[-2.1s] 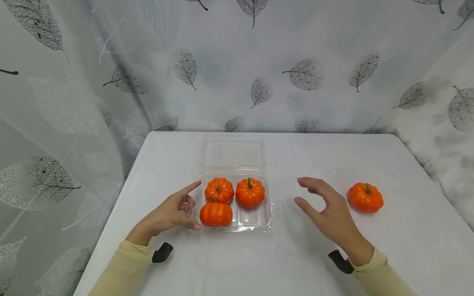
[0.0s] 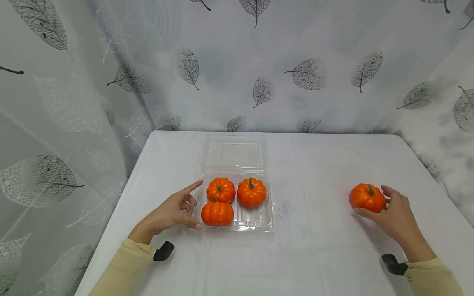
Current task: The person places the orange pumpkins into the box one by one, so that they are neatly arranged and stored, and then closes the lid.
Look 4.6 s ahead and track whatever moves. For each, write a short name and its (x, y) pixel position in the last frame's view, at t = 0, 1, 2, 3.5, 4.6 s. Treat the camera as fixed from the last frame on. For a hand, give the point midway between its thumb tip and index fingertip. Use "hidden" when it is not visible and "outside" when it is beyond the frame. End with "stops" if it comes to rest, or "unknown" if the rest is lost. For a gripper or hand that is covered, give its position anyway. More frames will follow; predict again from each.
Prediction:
small orange pumpkin: (367, 199) (364, 199) (330, 204) (268, 209) (254, 214)
right hand: (373, 198) (369, 199) (335, 204) (275, 208) (259, 213)

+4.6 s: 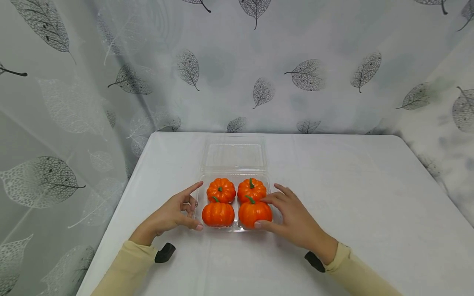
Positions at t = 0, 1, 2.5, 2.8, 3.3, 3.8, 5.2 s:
left hand: (205, 204) (205, 204) (205, 204) (205, 203) (205, 202) (187, 161) (170, 147)
right hand: (260, 213) (260, 215) (257, 214) (256, 215) (256, 215) (262, 201) (293, 144)

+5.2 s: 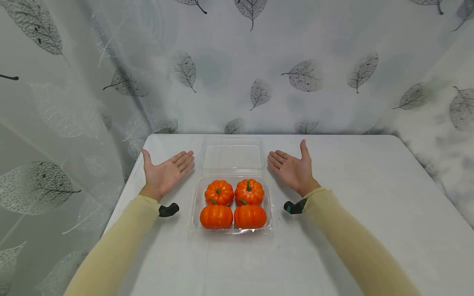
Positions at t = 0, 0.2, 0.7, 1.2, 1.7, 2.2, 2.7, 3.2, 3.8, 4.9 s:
clear plastic box lid: (233, 156) (233, 156) (233, 156) (234, 142) (233, 159) (231, 191) (232, 199) stops
right hand: (291, 145) (287, 149) (286, 148) (293, 139) (286, 157) (277, 189) (275, 215) (273, 235) stops

